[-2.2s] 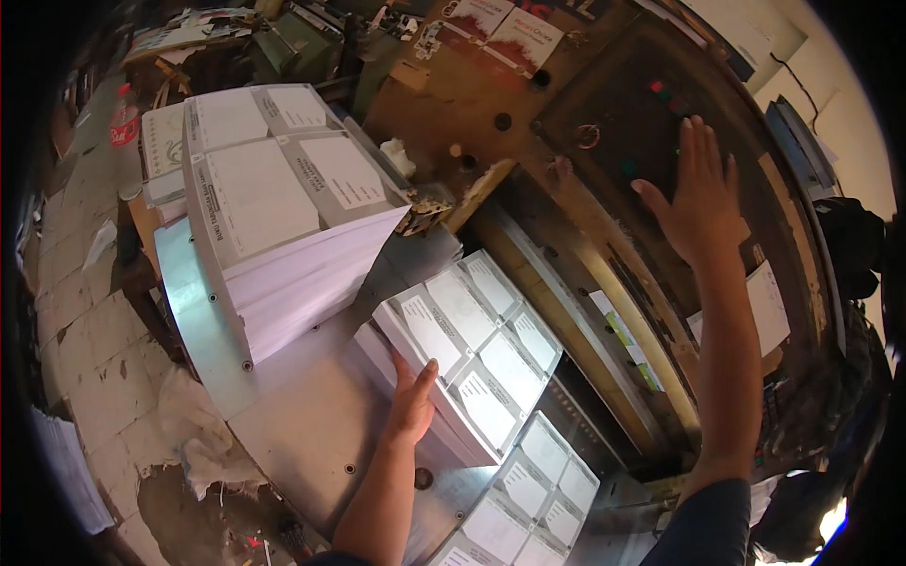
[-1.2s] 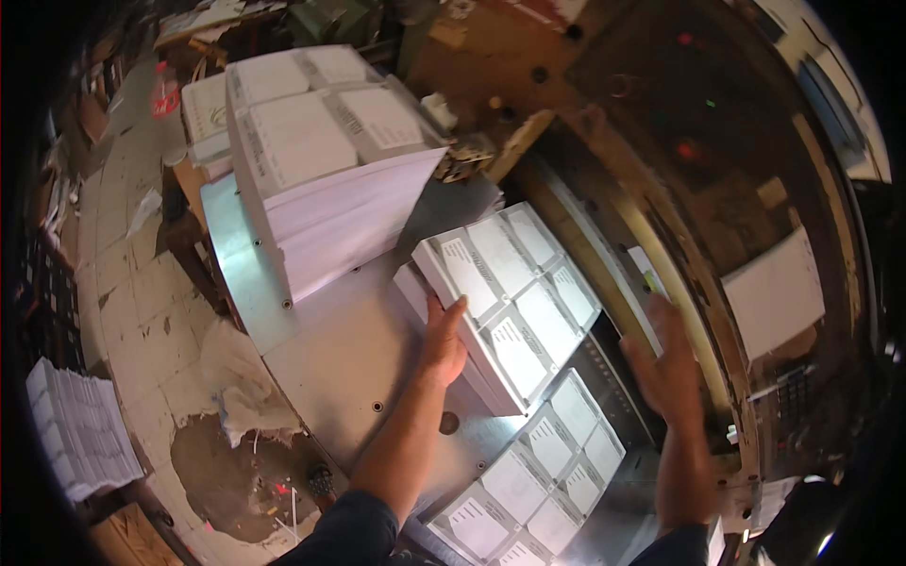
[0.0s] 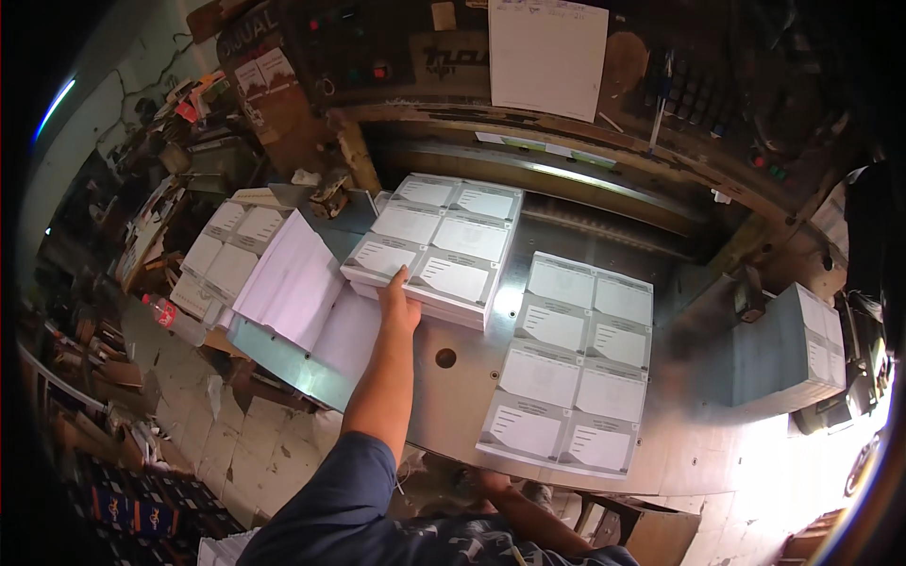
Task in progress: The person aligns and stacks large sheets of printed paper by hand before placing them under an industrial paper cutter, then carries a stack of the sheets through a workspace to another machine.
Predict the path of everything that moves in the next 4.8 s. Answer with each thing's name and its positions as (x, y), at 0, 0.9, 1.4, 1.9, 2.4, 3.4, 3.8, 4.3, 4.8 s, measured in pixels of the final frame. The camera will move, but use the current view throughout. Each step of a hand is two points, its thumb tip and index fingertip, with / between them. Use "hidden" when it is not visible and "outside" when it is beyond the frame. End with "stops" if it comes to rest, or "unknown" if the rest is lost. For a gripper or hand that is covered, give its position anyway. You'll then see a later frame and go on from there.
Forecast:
stack of white and gray printed sheets: (439, 238) (439, 242) (426, 241) (431, 280) (335, 464) (170, 476) (120, 395) (102, 354) (97, 321)
left hand: (404, 269)/(389, 263) (418, 261)/(398, 262) (391, 274)/(385, 271) (382, 349)/(361, 331) (281, 514)/(280, 489) (153, 507)/(154, 505) (98, 420)/(98, 421) (86, 367)/(86, 368) (86, 335)/(86, 337)
right hand: (467, 464)/(468, 451) (539, 409)/(527, 399) (510, 194)/(496, 200) (519, 227)/(520, 219) (439, 448)/(446, 414) (192, 430)/(197, 427) (147, 358)/(150, 359) (121, 329)/(125, 330) (110, 298)/(114, 298)

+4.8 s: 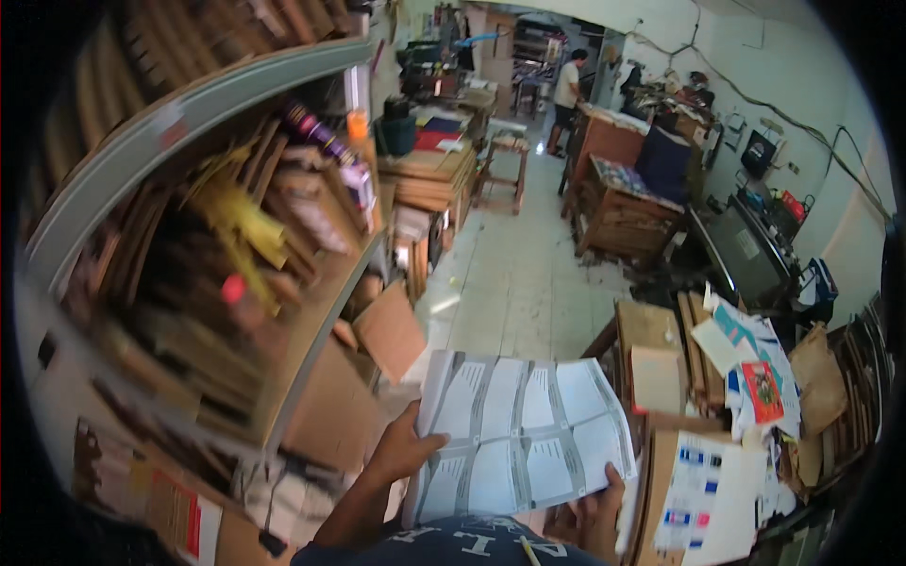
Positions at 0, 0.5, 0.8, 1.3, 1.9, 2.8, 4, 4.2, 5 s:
stack of white and gray printed sheets: (517, 436) (540, 234) (538, 179) (539, 139) (529, 109) (521, 102) (546, 88) (553, 88) (565, 87)
left hand: (443, 436)/(432, 406) (497, 212)/(493, 206) (497, 169)/(492, 166) (511, 131)/(507, 132) (515, 116)/(507, 117) (508, 100)/(504, 101) (534, 84)/(534, 84) (542, 83)/(541, 84) (556, 83)/(554, 83)
right hand: (606, 463)/(602, 446) (597, 272)/(599, 273) (587, 198)/(590, 200) (573, 147)/(577, 151) (545, 103)/(544, 104) (537, 103)/(537, 105) (556, 91)/(558, 94) (561, 91)/(563, 93) (575, 91)/(576, 93)

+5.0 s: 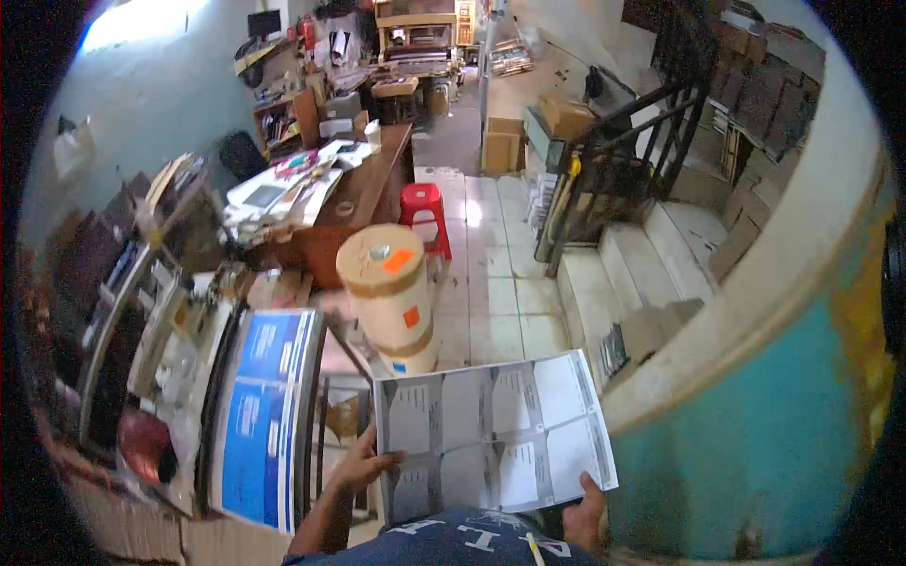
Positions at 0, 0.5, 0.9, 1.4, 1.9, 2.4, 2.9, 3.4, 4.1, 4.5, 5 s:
stack of white and gray printed sheets: (493, 440) (511, 225) (483, 150) (462, 110) (439, 91) (430, 84) (451, 69) (489, 65) (549, 68) (580, 73) (614, 82)
left hand: (401, 457)/(394, 420) (454, 240)/(438, 233) (449, 162)/(437, 159) (438, 120)/(428, 119) (419, 96)/(414, 97) (409, 91)/(404, 93) (435, 65)/(433, 68) (474, 63)/(473, 64) (538, 64)/(541, 65) (569, 68)/(571, 70) (604, 77)/(607, 77)
right hand: (581, 480)/(593, 461) (568, 233)/(568, 230) (527, 152)/(528, 152) (491, 107)/(490, 108) (464, 88)/(464, 89) (450, 78)/(452, 81) (464, 73)/(466, 75) (499, 67)/(502, 68) (552, 71)/(555, 74) (585, 75)/(588, 79) (617, 84)/(619, 88)

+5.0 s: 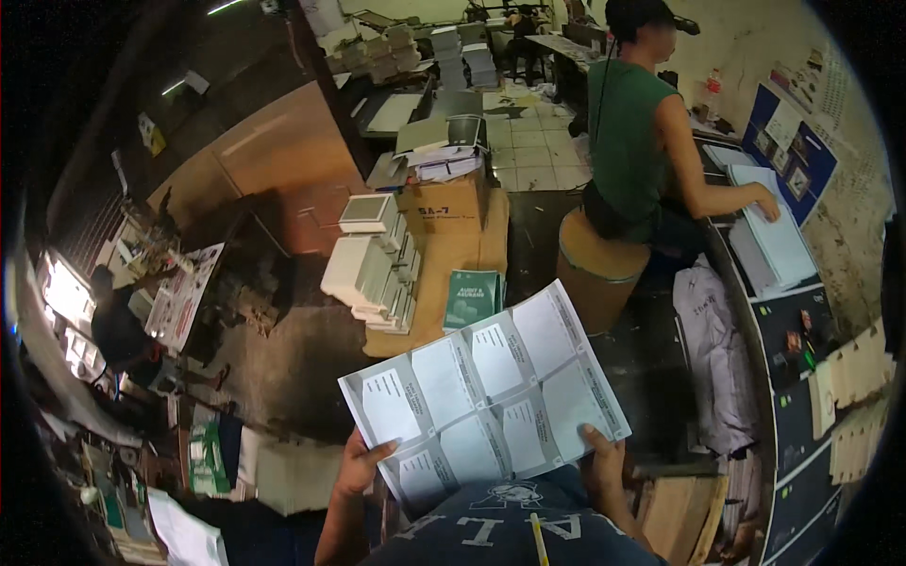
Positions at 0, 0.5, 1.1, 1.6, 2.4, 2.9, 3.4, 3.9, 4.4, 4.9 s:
stack of white and gray printed sheets: (484, 405) (501, 195) (519, 136) (528, 102) (511, 61) (496, 46) (477, 36) (465, 29) (442, 20) (436, 31)
left hand: (394, 444)/(386, 414) (440, 229)/(432, 219) (476, 145)/(471, 142) (492, 109)/(489, 109) (490, 63)/(484, 66) (477, 51)/(470, 54) (461, 40)/(456, 42) (451, 32)/(447, 34) (433, 25)/(429, 26) (432, 32)/(427, 34)
right hand: (583, 426)/(589, 410) (572, 200)/(578, 197) (564, 138)/(573, 143) (566, 102)/(574, 105) (541, 62)/(545, 63) (519, 44)/(521, 44) (496, 34)/(499, 35) (482, 28)/(484, 28) (458, 14)/(458, 14) (450, 26)/(450, 28)

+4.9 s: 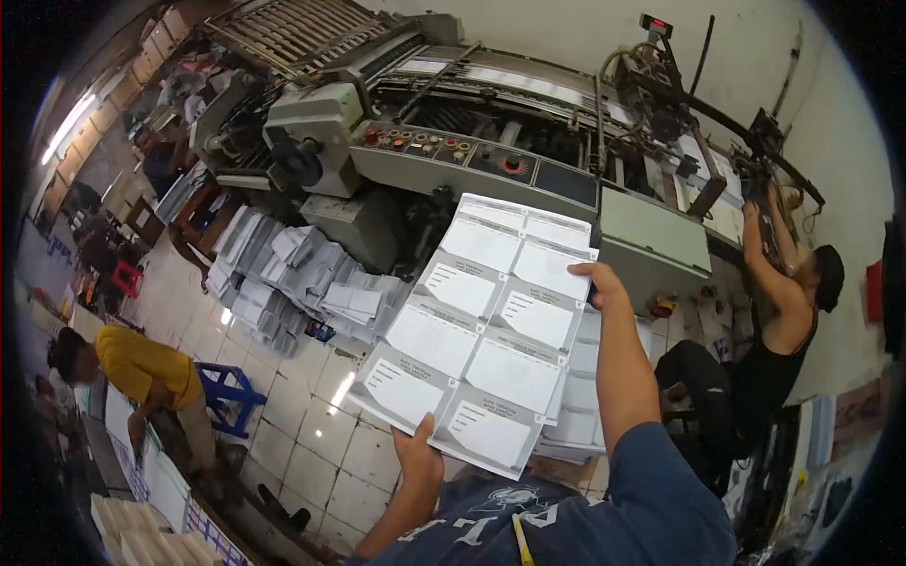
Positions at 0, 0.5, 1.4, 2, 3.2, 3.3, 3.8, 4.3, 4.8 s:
stack of white and gray printed sheets: (478, 331) (474, 324) (488, 329) (502, 326) (490, 333) (493, 332) (500, 311) (476, 306) (471, 306)
left hand: (433, 417)/(409, 397) (422, 408)/(404, 388) (437, 434)/(438, 421) (495, 213)/(489, 208) (494, 222)/(477, 217) (464, 223)/(450, 225) (407, 275)/(389, 283) (371, 281)/(343, 304) (374, 279)/(358, 293)
right hand: (570, 263)/(566, 258) (582, 410)/(581, 398) (465, 445)/(462, 432) (486, 446)/(484, 429) (516, 441)/(531, 431) (562, 430)/(575, 418) (603, 314)/(598, 315) (577, 317)/(575, 317) (581, 316)/(576, 315)

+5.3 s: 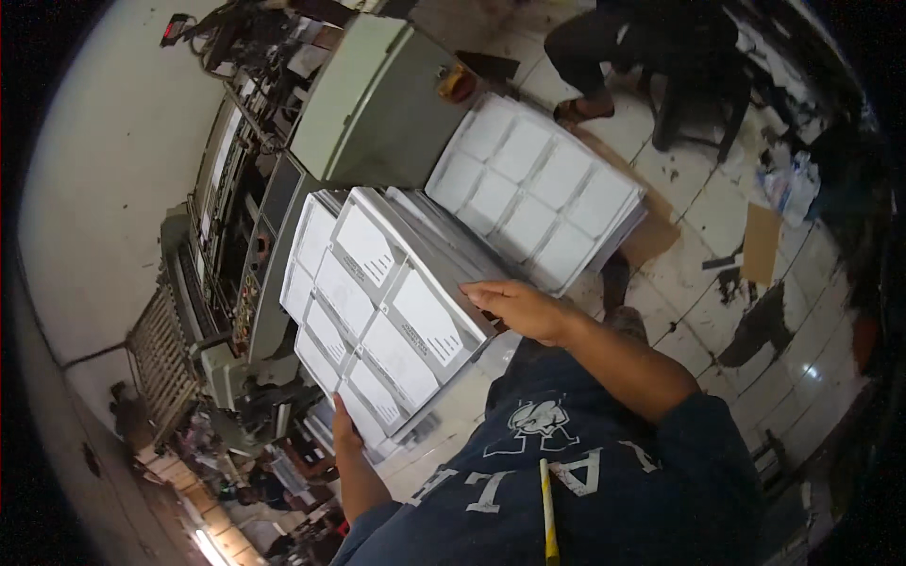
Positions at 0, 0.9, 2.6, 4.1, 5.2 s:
left hand: (334, 392)/(355, 387) (323, 386)/(350, 379) (343, 379)/(364, 389) stops
right hand: (470, 297)/(455, 294) (473, 361)/(460, 304) (531, 325)/(532, 289) (508, 330)/(497, 283) (507, 330)/(498, 278)

